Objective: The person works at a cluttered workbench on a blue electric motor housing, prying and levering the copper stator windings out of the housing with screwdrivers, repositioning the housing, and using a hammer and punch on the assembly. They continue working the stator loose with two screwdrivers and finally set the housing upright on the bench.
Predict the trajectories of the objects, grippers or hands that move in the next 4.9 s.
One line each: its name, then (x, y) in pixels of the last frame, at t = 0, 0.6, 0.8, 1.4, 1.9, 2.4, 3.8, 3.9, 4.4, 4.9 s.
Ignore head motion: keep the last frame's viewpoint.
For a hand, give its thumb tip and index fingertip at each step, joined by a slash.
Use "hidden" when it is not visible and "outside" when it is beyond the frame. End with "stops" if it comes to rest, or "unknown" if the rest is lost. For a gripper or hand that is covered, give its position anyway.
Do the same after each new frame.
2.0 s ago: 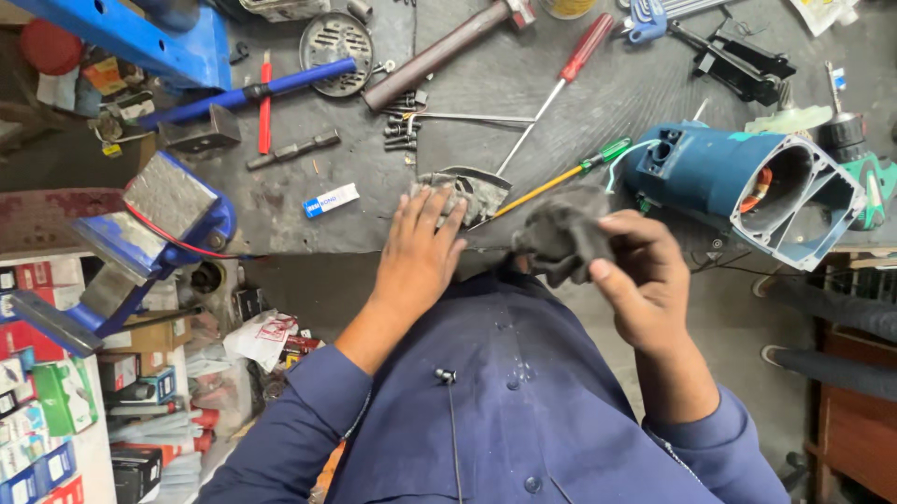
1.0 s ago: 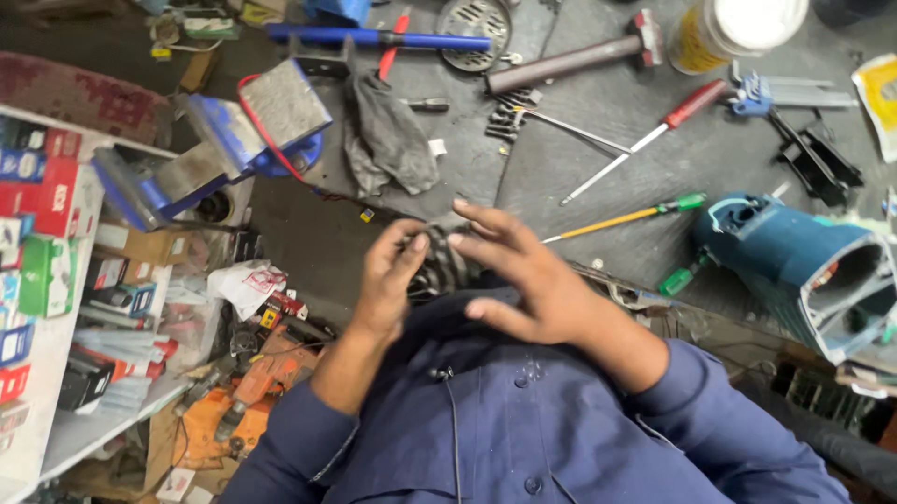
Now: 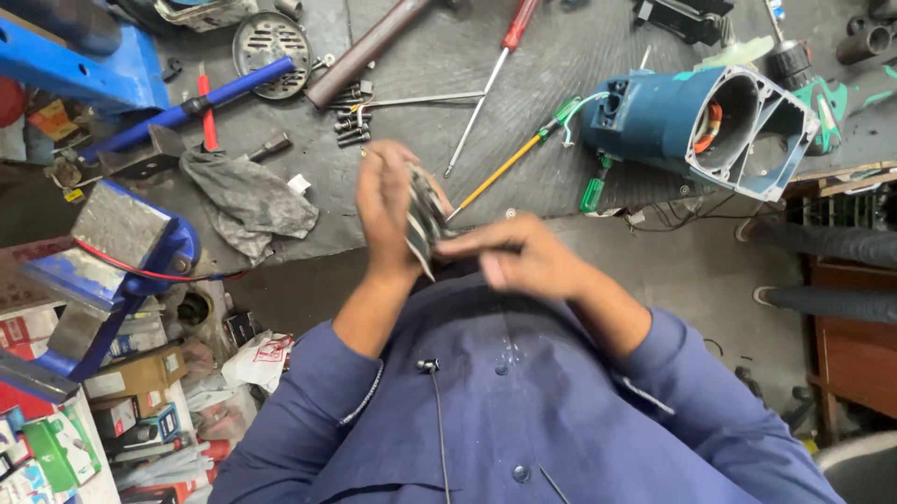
black and white striped cloth: (425, 217) (385, 164) stops
red-headed hammer: (371, 49) (399, 10) (412, 19) (461, 147) (486, 169) (428, 456) (440, 72) (438, 65) (434, 64) (407, 86)
red-handled screwdriver: (492, 81) (506, 51) (560, 57) (548, 66) (539, 94) (560, 61) (603, 136) (599, 134) (603, 143) (657, 144)
left hand: (403, 159)/(415, 171) (375, 48)/(357, 27) (410, 58)/(379, 64) (469, 185)/(437, 122) (451, 207)/(435, 184) (467, 232)/(428, 188) (426, 116)/(411, 82) (427, 105)/(414, 72) (440, 105)/(438, 86) (562, 208)/(565, 175)
right hand: (489, 273)/(459, 238) (486, 118)/(466, 102) (608, 34)/(597, 25) (731, 101)/(657, 74) (752, 199)/(665, 145) (758, 120)/(667, 83) outside/(777, 47) (824, 18)/(752, 56) (791, 51)/(728, 88) outside/(828, 73)

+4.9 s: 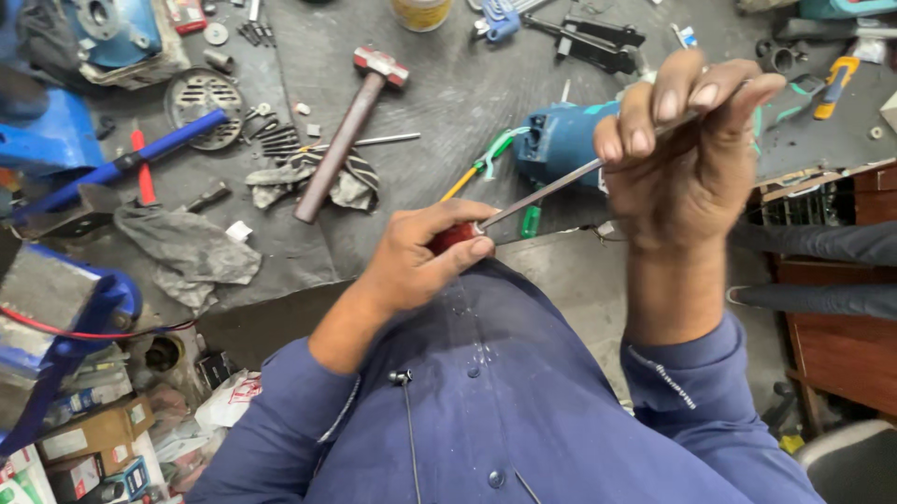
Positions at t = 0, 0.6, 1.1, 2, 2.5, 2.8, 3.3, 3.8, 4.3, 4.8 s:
red-handled screwdriver: (568, 179) (636, 205) (584, 40) hidden hidden hidden hidden hidden hidden hidden
blue motor housing: (575, 140) (575, 140) (575, 140) (594, 183) (580, 189) (580, 187) (585, 183) (572, 185) (601, 173) (610, 166)
left hand: (486, 245)/(487, 212) (549, 262)/(561, 224) (570, 153)/(562, 83) (635, 150)/(647, 99) (607, 165)/(611, 128) (605, 163)/(609, 131) (604, 159)/(614, 129) (553, 163)/(563, 147) (600, 155)/(612, 130) (608, 156)/(625, 125)
right hand: (767, 99)/(696, 114) (790, 154)/(771, 148) (779, 60)/(821, 5) unknown

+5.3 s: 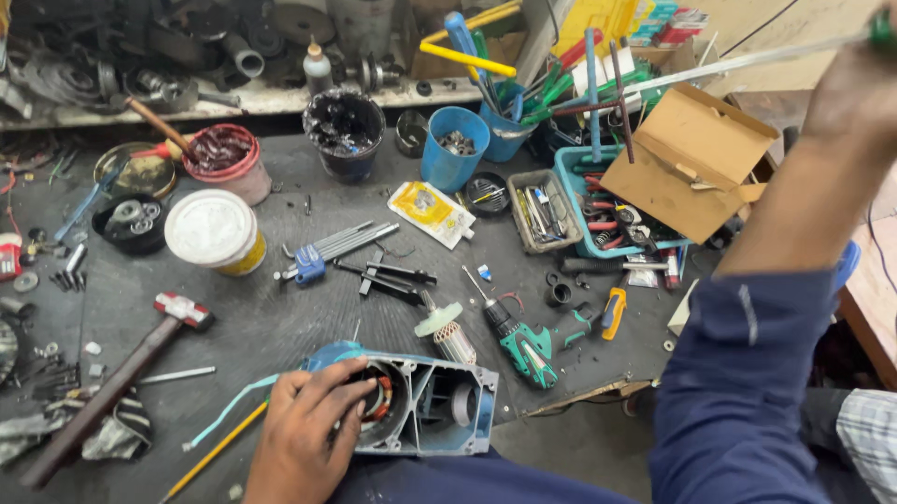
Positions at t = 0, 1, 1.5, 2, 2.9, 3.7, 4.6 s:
green-handled screwdriver with yellow shaft: (228, 440) (228, 440) (228, 440) (228, 440) (228, 440) (267, 387) (339, 449)
large green-handled screwdriver: hidden (536, 72) (589, 92) (783, 123) (579, 421) (465, 442) (471, 442)
left hand: (360, 410)/(369, 383) (362, 427)/(373, 394) (368, 423)/(371, 390) (362, 417)/(369, 385) outside/(282, 496) (274, 405)/(261, 385) (357, 482)/(336, 454)
right hand: outside (528, 35)/outside (613, 42)/(615, 44) (890, 108)/(877, 133) (676, 461)/(680, 483) outside/(491, 477) outside/(497, 481)

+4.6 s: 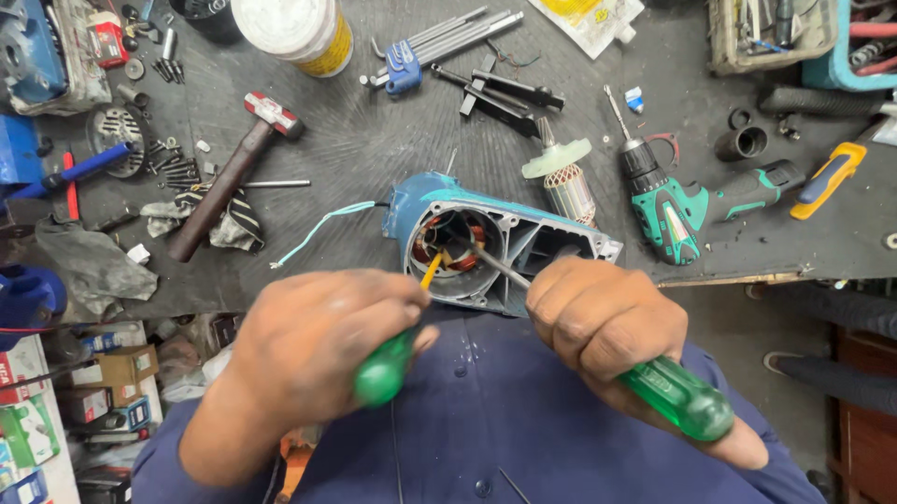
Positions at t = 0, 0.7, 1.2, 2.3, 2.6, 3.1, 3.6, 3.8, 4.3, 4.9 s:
green-handled screwdriver with yellow shaft: (418, 294) (427, 264) (416, 239) (487, 212) (505, 185) (501, 206) (437, 245) (421, 248) (427, 250) (431, 250)
large green-handled screwdriver: (582, 319) (557, 334) (557, 323) (572, 218) (587, 259) (553, 262) (555, 246) (551, 248) (574, 284) (579, 302)
left hand: (433, 337)/(406, 309) (420, 315)/(427, 291) (422, 251)/(424, 216) (472, 227)/(484, 188) (493, 217)/(501, 164) (470, 225)/(490, 181) (449, 255)/(446, 218) (441, 256)/(427, 222) (444, 256)/(433, 221) (449, 255)/(439, 228)
right hand: (781, 459)/(607, 371) (657, 453)/(581, 389) (578, 397)/(575, 389) (668, 257)/(557, 228) (633, 282)/(578, 272) (573, 285)/(529, 272) (621, 290)/(539, 261) (615, 286)/(533, 262) (607, 316)/(554, 298) (562, 323)/(563, 319)

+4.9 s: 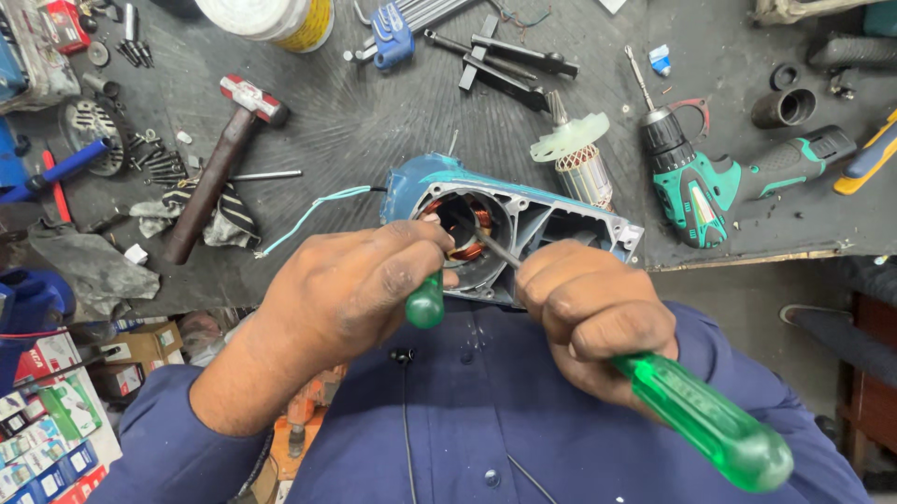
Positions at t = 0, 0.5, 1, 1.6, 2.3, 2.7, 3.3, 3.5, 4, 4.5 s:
green-handled screwdriver with yellow shaft: (428, 277) (441, 249) (449, 230) (468, 232) (468, 208) (472, 191) (483, 189) (480, 182) (472, 219) (488, 223)
large green-handled screwdriver: (596, 340) (558, 296) (566, 237) (595, 257) (587, 248) (562, 241) (603, 245) (610, 240) (610, 270) (607, 268)
left hand: (450, 273)/(435, 251) (426, 250)/(442, 210) (438, 234)/(447, 193) (471, 252)/(478, 208) (501, 236)/(485, 192) (505, 213)/(486, 176) (505, 220)/(485, 179) (504, 216)/(481, 172) (510, 262)/(480, 204) (532, 278)/(483, 218)
right hand: (577, 370)/(577, 354) (554, 311)/(529, 298) (650, 278)/(554, 256) (693, 307)/(577, 256) (645, 290)/(566, 235) (623, 284)/(537, 241) (666, 280)/(582, 259) (679, 271)/(585, 255) (661, 289)/(562, 270) (655, 292)/(558, 267)

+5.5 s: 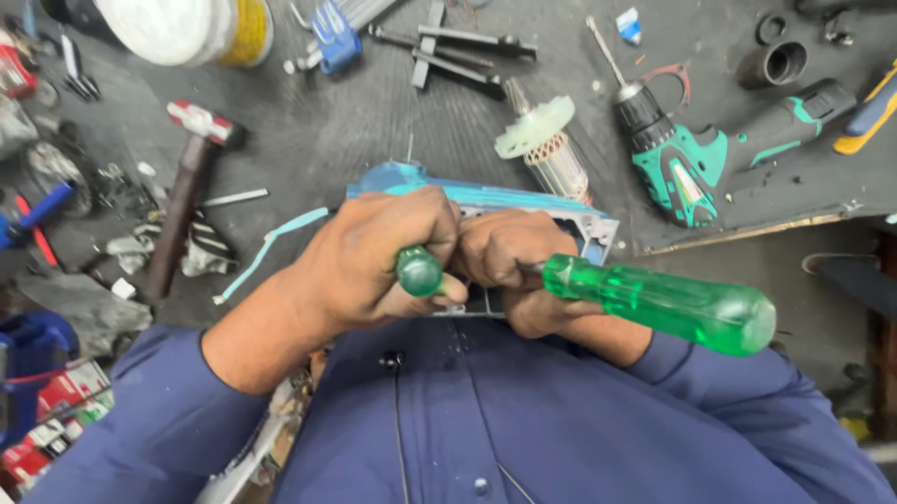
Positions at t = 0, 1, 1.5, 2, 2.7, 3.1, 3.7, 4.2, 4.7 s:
green-handled screwdriver with yellow shaft: (418, 267) (414, 262) (399, 273) (412, 276) (417, 278) (425, 277) (403, 283) (419, 278) (404, 296)
large green-handled screwdriver: (563, 276) (560, 275) (561, 276) (561, 281) (553, 301) (558, 304) (554, 288) stops
left hand: (471, 305)/(427, 256) (470, 291)/(418, 252) (461, 300)/(412, 260) (463, 317)/(418, 266) (462, 327)/(420, 264) (472, 317)/(430, 263) (457, 328)/(411, 267) (466, 310)/(422, 266) (454, 268)/(416, 271)
right hand: (608, 314)/(519, 275) (608, 308)/(518, 276) (610, 309)/(518, 280) (612, 311)/(519, 281) (553, 316)/(512, 296) (530, 314)/(516, 297) (594, 310)/(517, 287) (593, 321)/(511, 290) (592, 325)/(516, 287)

